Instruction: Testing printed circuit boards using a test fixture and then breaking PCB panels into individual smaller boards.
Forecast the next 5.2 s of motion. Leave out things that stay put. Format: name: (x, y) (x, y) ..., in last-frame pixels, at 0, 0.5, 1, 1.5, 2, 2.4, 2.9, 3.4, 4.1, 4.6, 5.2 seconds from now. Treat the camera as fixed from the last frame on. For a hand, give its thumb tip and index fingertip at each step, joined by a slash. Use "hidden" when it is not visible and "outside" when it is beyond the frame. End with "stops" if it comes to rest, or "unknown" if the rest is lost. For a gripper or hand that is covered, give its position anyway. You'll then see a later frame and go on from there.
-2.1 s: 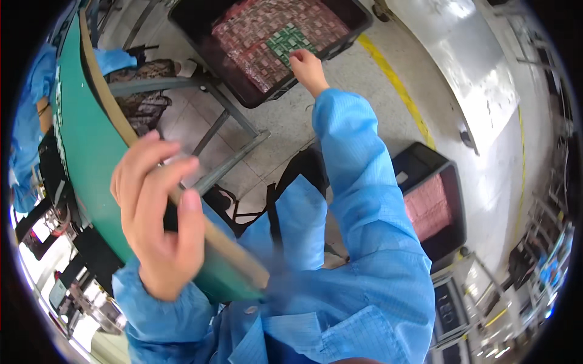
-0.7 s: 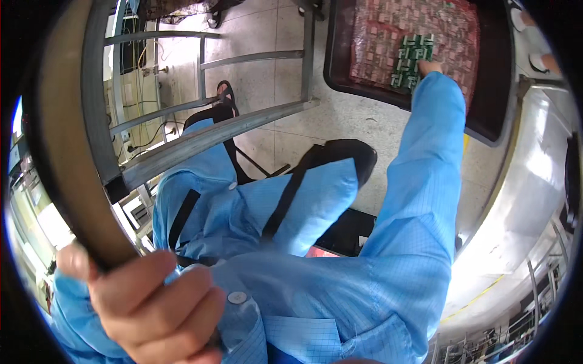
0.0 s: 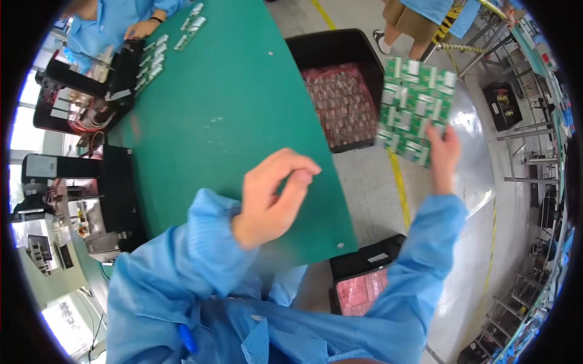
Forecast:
green circuit board panel: (414, 111) (198, 321) (154, 327) (162, 350) (165, 340) (170, 353) (164, 349) (120, 285) (172, 290) (143, 327) (136, 346)
green circuit board half-panel: hidden hidden hidden hidden hidden hidden hidden (183, 248) (140, 186) stops
left hand: (302, 174)/(312, 173) (155, 339)/(155, 298) (136, 325)/(128, 314) (148, 344)/(154, 342) (149, 341)/(154, 335) (153, 353)/(165, 351) (147, 350)/(161, 349) (130, 295)/(120, 286) (173, 303)/(169, 283) (155, 337)/(138, 317) (146, 340)/(142, 338)
right hand: (427, 126)/(428, 120) (261, 348)/(256, 336) (188, 347)/(172, 312) (189, 360)/(166, 349) (193, 358)/(171, 339) (191, 363)/(180, 354) (182, 361)/(172, 351) (184, 264)/(186, 233) (130, 250)/(133, 239) (134, 328)/(147, 325) outside/(145, 355)

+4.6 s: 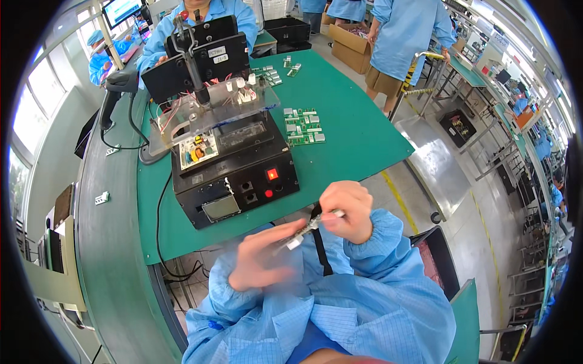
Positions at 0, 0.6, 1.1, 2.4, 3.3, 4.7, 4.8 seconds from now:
green circuit board panel: (305, 232) (299, 257) (311, 187) (319, 252) (294, 253) (270, 255) (272, 254)
small green circuit board: hidden hidden hidden hidden (357, 211) (354, 122) (354, 122)
left hand: (297, 271)/(293, 227) (290, 272)/(300, 252) (299, 210)/(297, 192) (321, 255)/(322, 250) (302, 246)/(303, 232) (239, 269)/(273, 235) (234, 269)/(271, 236)
right hand: (313, 213)/(326, 212) (358, 223)/(334, 244) (351, 128)/(334, 167) (409, 257)/(337, 251) (410, 181)/(349, 218) (381, 257)/(305, 265) (383, 259)/(306, 266)

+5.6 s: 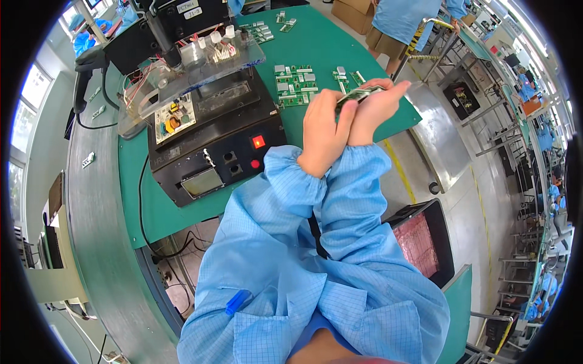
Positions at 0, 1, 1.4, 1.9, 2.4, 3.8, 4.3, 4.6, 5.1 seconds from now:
green circuit board panel: (346, 100) hidden hidden (308, 137) stops
green circuit board half-panel: (296, 86) (296, 86) (294, 64) (317, 74) (314, 209) (248, 168) (296, 250) (301, 263) (304, 276)
small green circuit board: (366, 92) (346, 107) (339, 112) stops
left hand: (353, 103)/(343, 103) (322, 134)/(320, 131) (333, 131)/(324, 98) (320, 122)/(262, 86) (303, 229)/(310, 212) (253, 174)/(244, 168) (301, 262)/(305, 256) (298, 275)/(298, 273) (299, 294)/(305, 295)
right hand: (411, 85)/(374, 89) (277, 73)/(280, 65) (291, 41)/(295, 35) (373, 59)/(378, 42) (442, 207)/(363, 207) (327, 53)/(292, 70) (415, 291)/(320, 266) (370, 336)/(327, 293) (382, 341)/(335, 307)

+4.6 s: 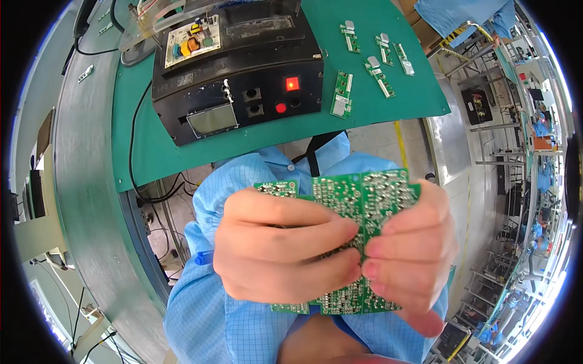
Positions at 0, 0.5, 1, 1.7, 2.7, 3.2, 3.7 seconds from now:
green circuit board half-panel: (337, 241) (336, 255) (348, 262) (322, 243) (287, 106) (303, 224) (308, 235)
small green circuit board: hidden hidden hidden (394, 223) (328, 30) stops
left hand: (339, 257)/(343, 257) (341, 282)/(345, 283) (355, 287)/(347, 291) (350, 261)/(351, 253) (285, 108)/(284, 103) (261, 284)/(284, 199) (228, 348)/(275, 209)
right hand: (408, 331)/(370, 282) (418, 336)/(375, 298) (414, 341)/(393, 304) (440, 299)/(400, 256) (340, 89)/(294, 85) (395, 302)/(322, 250) (426, 323)/(331, 279)

